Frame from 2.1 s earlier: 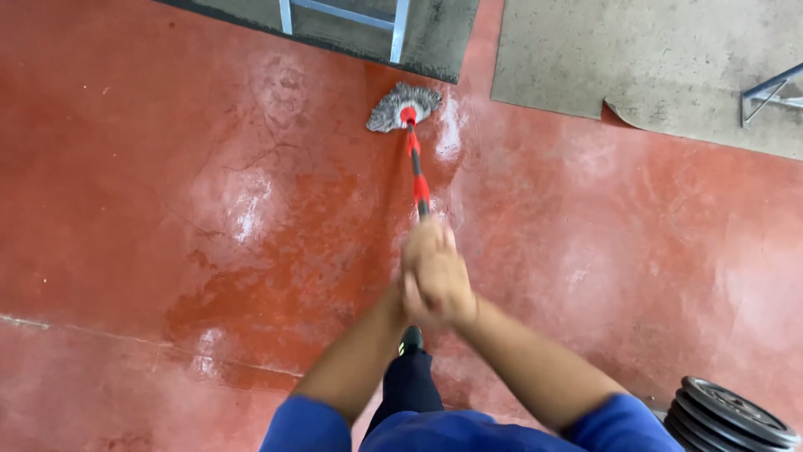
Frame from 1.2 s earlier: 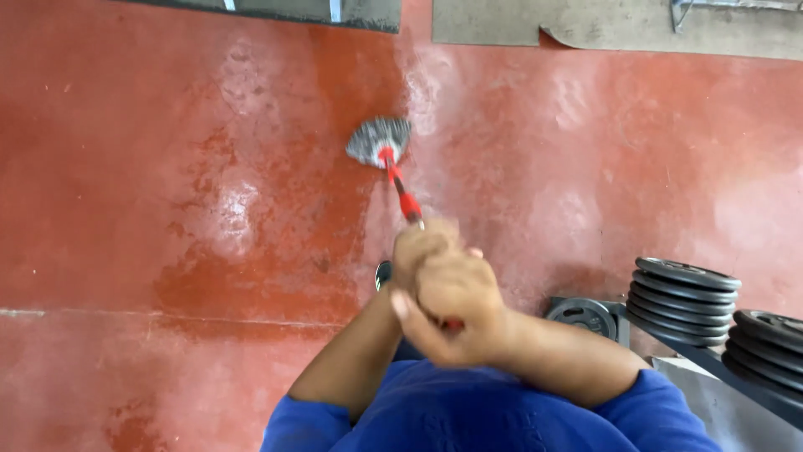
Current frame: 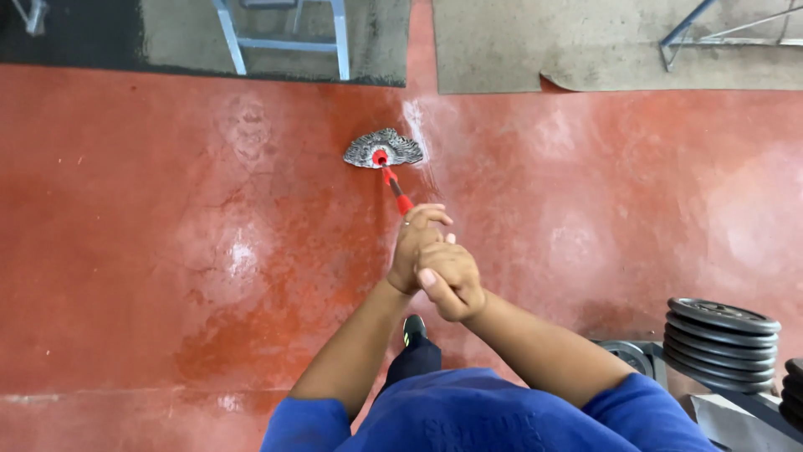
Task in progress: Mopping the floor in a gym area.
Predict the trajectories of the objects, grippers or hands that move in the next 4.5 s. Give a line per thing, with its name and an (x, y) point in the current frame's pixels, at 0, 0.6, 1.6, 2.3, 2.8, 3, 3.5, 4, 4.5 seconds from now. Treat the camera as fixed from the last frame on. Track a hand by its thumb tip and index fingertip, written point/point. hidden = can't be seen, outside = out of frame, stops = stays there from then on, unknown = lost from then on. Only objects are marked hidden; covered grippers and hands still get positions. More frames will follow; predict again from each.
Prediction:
red and grey mop: (395, 187) (391, 187) (395, 232) (399, 296) (367, 179) (363, 124) (366, 169) (360, 126) (394, 285)
left hand: (443, 235)/(447, 237) (436, 262)/(425, 265) (431, 282)/(430, 296) (468, 349)/(454, 370) (406, 266)/(388, 249) (395, 276)/(369, 248) (409, 259)/(387, 228) (398, 283)/(371, 253) (458, 353)/(457, 327)
right hand: (425, 271)/(432, 297) (401, 289)/(422, 304) (405, 326)/(428, 337) outside (385, 248)/(401, 261) (381, 191)/(395, 204) (370, 260)/(391, 281) (370, 199)/(381, 210) (430, 408)/(455, 428)

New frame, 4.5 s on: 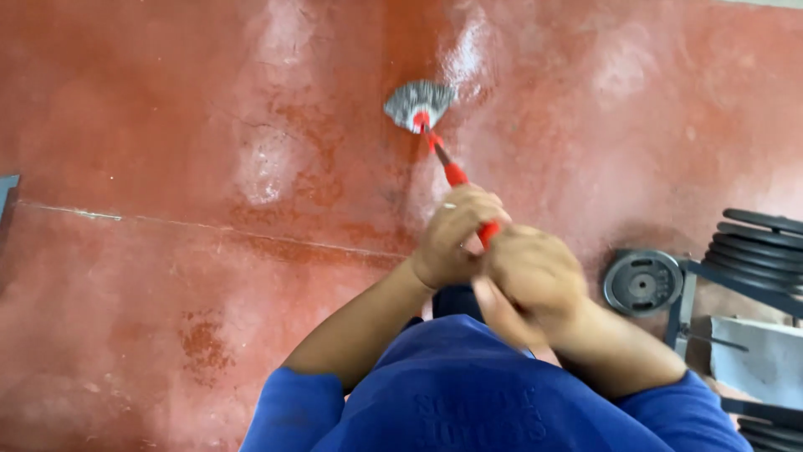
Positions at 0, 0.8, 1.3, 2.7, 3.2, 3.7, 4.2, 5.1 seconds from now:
red and grey mop: (443, 156) (409, 24) (417, 60) (372, 56) (386, 51) outside outside (388, 11)
left hand: (499, 243)/(501, 217) (417, 163)/(411, 116) (475, 157)/(500, 137) (452, 128)/(461, 125) (483, 150)/(492, 131) (421, 80)/(417, 61) (439, 122)/(434, 119) (446, 118)/(449, 129)
right hand: (469, 283)/(491, 307) (395, 126)/(413, 142) (435, 188)/(468, 217) (426, 190)/(447, 199) (419, 205)/(450, 230) (371, 105)/(400, 120) (397, 144)/(423, 161) (414, 169)/(437, 182)

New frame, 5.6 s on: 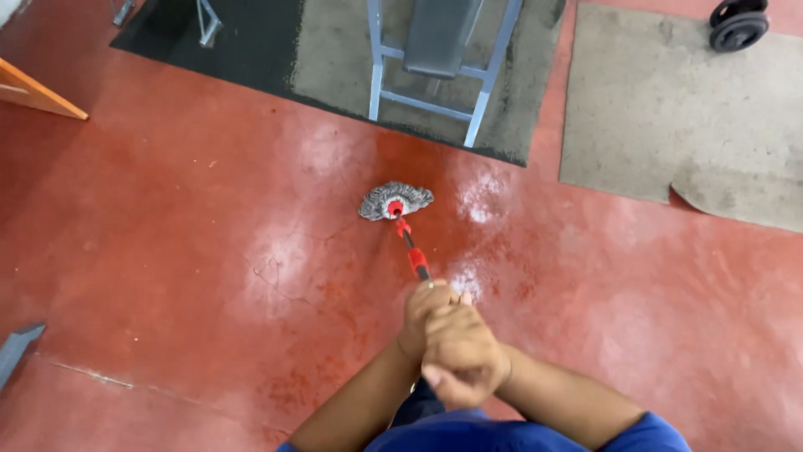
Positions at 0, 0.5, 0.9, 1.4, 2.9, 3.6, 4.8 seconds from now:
red and grey mop: (409, 241) (399, 182) (406, 209) (434, 410) (321, 230) (374, 440) outside
left hand: (464, 301)/(453, 310) (452, 247)/(442, 252) (458, 277)/(453, 277) outside (386, 303)/(381, 305) outside outside
right hand: (427, 365)/(436, 374) (419, 258)/(435, 274) (421, 306)/(446, 319) outside (334, 352)/(362, 362) outside outside

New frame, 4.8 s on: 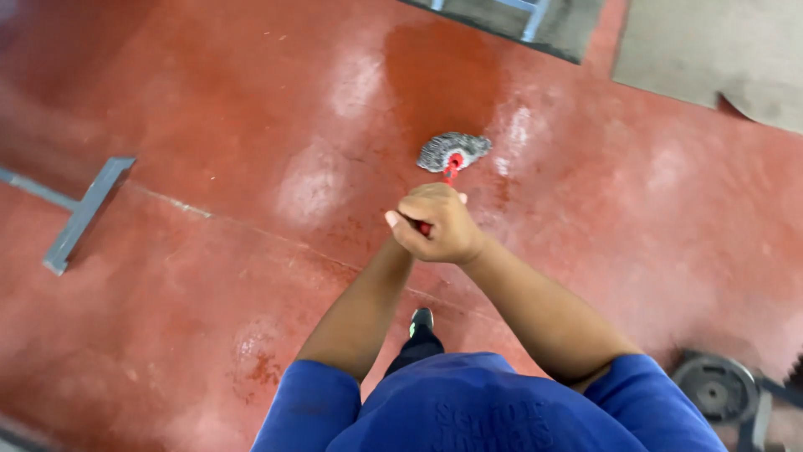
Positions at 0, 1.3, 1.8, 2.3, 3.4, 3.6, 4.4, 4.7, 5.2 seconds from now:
red and grey mop: (449, 177) (473, 240) (468, 231) (496, 89) (519, 39) (513, 58) (506, 138) (506, 155) (488, 159)
left hand: (387, 230)/(425, 225) (486, 322)/(484, 329) (477, 308)/(478, 314) (491, 206)/(498, 199) (510, 91)/(513, 107) (515, 136)/(521, 117) (552, 208)/(552, 202) (559, 242)/(558, 235) (506, 250)/(500, 240)
right hand: (403, 239)/(429, 258) (455, 334)/(474, 351) (450, 341)/(464, 356) (470, 174)/(481, 193) (499, 76)/(504, 96) (495, 107)/(502, 129) (533, 164)/(523, 183) (533, 229)/(529, 237) (486, 174)/(478, 209)

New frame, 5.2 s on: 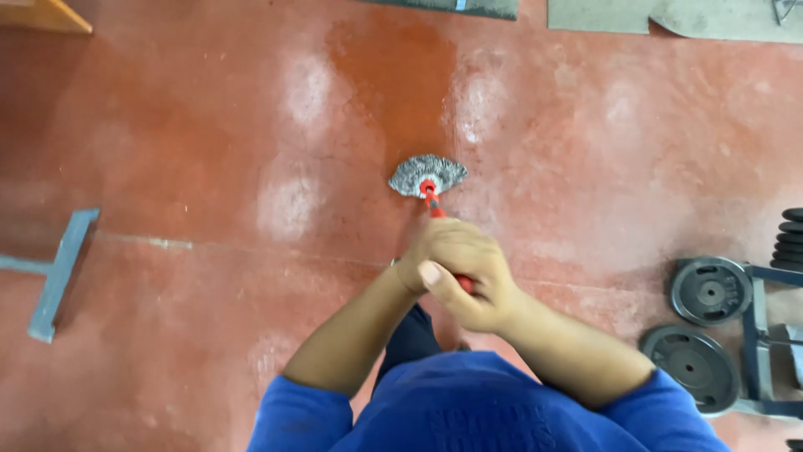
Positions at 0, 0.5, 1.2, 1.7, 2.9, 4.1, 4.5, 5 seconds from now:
red and grey mop: (434, 206) (426, 195) (419, 217) (402, 178) (369, 63) (441, 124) (495, 211) (482, 147)
left hand: (477, 279)/(469, 270) (464, 251)/(457, 252) (477, 278)/(469, 290) (444, 256)/(437, 259) (417, 143)/(412, 148) (475, 197)/(464, 213) (507, 306)/(503, 311) (490, 221)/(472, 234)
right hand: (426, 271)/(429, 295) (414, 290)/(447, 305) (447, 333)/(465, 345) (406, 285)/(423, 293) (376, 155)/(392, 170) (444, 218)/(458, 250) (474, 324)/(504, 360) (458, 246)/(475, 268)

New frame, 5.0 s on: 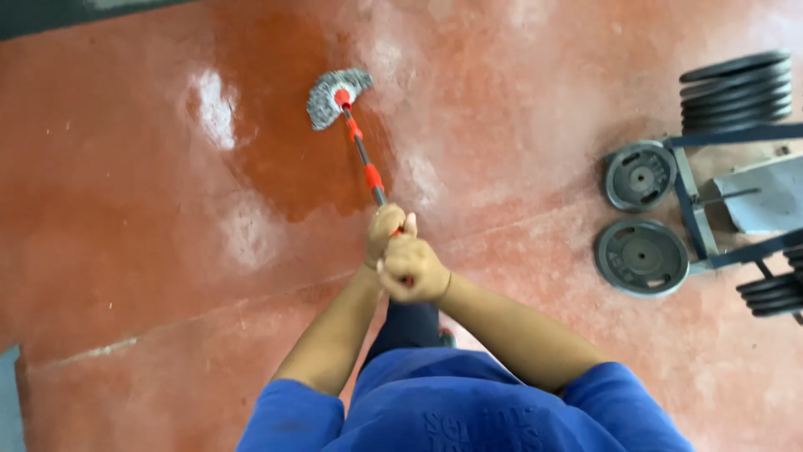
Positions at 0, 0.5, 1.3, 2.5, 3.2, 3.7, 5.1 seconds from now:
red and grey mop: (363, 151) (382, 172) (396, 135) (417, 118) (428, 91) (483, 203) (472, 170)
left hand: (405, 218)/(397, 233) (401, 183)/(398, 196) (456, 210)/(450, 208) (526, 123)/(510, 132) (489, 23)/(491, 44) (469, 117)/(477, 116) (418, 22)/(402, 30)
right hand: (378, 268)/(404, 280) (385, 288)/(421, 313) (438, 261)/(462, 267) (555, 145)/(577, 155) outside outside outside

